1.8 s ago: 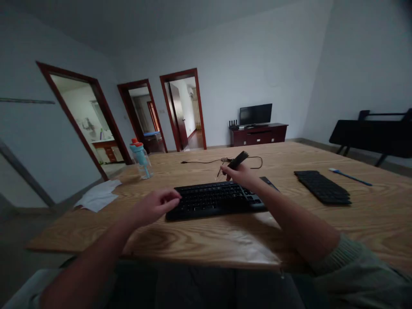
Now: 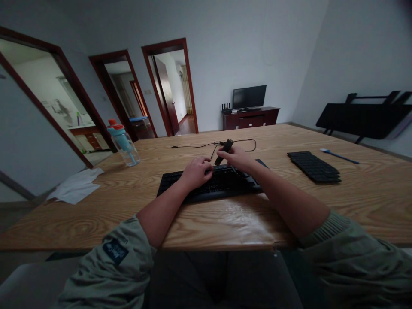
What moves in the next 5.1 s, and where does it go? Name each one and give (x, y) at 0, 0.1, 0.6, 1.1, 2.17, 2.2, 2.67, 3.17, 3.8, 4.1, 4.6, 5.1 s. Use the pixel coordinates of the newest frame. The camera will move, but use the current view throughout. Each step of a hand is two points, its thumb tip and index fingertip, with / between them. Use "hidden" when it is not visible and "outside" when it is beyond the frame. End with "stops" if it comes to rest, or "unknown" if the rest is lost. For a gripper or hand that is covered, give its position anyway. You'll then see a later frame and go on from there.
black keycap puller tool: (224, 152) (226, 154) (229, 157) (228, 156) (229, 157) (229, 158) (224, 156) (217, 153) (211, 152) (209, 150) (215, 148) (275, 139)
left hand: (210, 172)/(213, 172) (211, 173)/(213, 173) (210, 174)/(212, 175) (209, 174)/(211, 175) (211, 175)/(211, 173) (211, 175)/(211, 173) (209, 175)/(210, 174) (207, 177)/(209, 176) (205, 177)/(208, 177) (206, 177)/(206, 176) (205, 176)/(208, 175) (184, 168)/(184, 167)
right hand: (218, 152)/(218, 154) (221, 151)/(221, 154) (225, 157)/(223, 159) (224, 156)/(224, 161) (221, 160)/(222, 162) (219, 159)/(221, 162) (211, 155)/(212, 159) (207, 157)/(208, 159) (202, 150)/(204, 162) (201, 148)/(201, 160) (206, 147)/(206, 157) (260, 134)/(260, 145)

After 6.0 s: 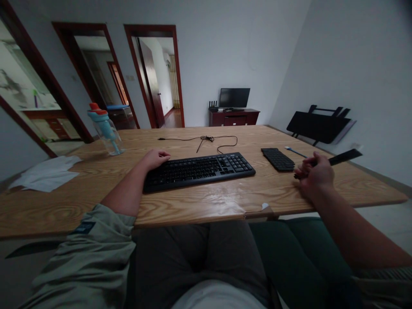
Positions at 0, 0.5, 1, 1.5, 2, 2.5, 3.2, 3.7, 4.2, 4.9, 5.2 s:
black keycap puller tool: hidden hidden (330, 159) (304, 166) (302, 165) (303, 164) (302, 164) stops

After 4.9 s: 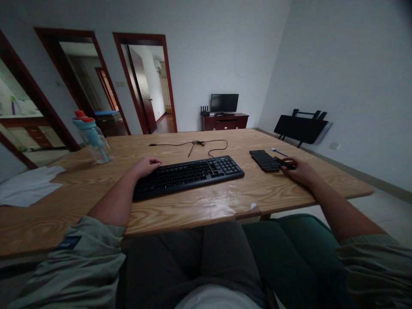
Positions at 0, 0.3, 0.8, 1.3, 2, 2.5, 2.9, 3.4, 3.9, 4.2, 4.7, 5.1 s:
black keycap puller tool: (285, 163) (285, 163) (285, 163) (290, 160) (266, 156) (195, 147) stops
left hand: (163, 165)/(162, 165) (162, 165)/(162, 166) (162, 165)/(162, 166) (161, 165)/(162, 166) (163, 165)/(162, 167) (169, 164)/(170, 165) (184, 167)/(186, 167) (181, 169)/(184, 169) stops
right hand: (281, 168)/(282, 161) (282, 169)/(282, 161) (282, 168)/(282, 162) (286, 167)/(285, 162) (256, 159)/(254, 159) (183, 149)/(190, 159) (184, 152)/(191, 162) (183, 152)/(188, 163) (184, 151)/(189, 162) (183, 152)/(188, 163) (182, 155)/(188, 162) (185, 158)/(189, 163)

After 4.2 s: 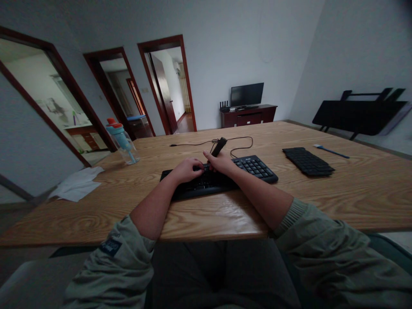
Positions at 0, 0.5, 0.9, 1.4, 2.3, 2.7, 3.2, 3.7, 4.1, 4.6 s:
black keycap puller tool: (218, 149) (217, 150) (216, 150) (214, 150) (216, 151) (217, 152) (215, 151) (213, 147) (208, 147) (204, 147)

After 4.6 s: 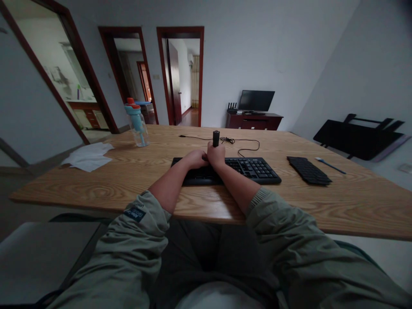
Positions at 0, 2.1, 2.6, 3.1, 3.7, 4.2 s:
black keycap puller tool: (216, 142) (326, 165) (324, 165) (336, 166) (292, 187) (354, 180)
right hand: (209, 142)/(208, 149) (304, 159)/(300, 166) (301, 160)/(299, 167) (312, 160)/(309, 162) (289, 192)/(285, 188) (340, 186)/(348, 182)

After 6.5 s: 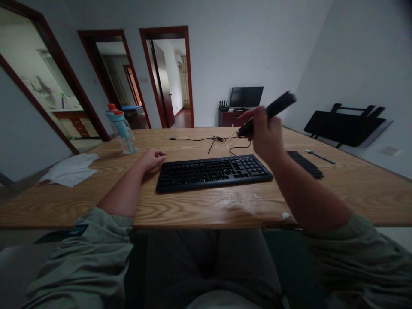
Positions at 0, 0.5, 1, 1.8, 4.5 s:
black keycap puller tool: (265, 114) (224, 146) (217, 147) (218, 147) (204, 145)
left hand: (169, 158)/(167, 159) (173, 162)/(171, 162) (202, 162)/(203, 163) (196, 162)/(199, 162) (194, 168)/(197, 170)
right hand: (257, 110)/(240, 124) (212, 143)/(216, 155) (206, 145)/(212, 159) (206, 144)/(209, 158) (198, 151)/(200, 156)

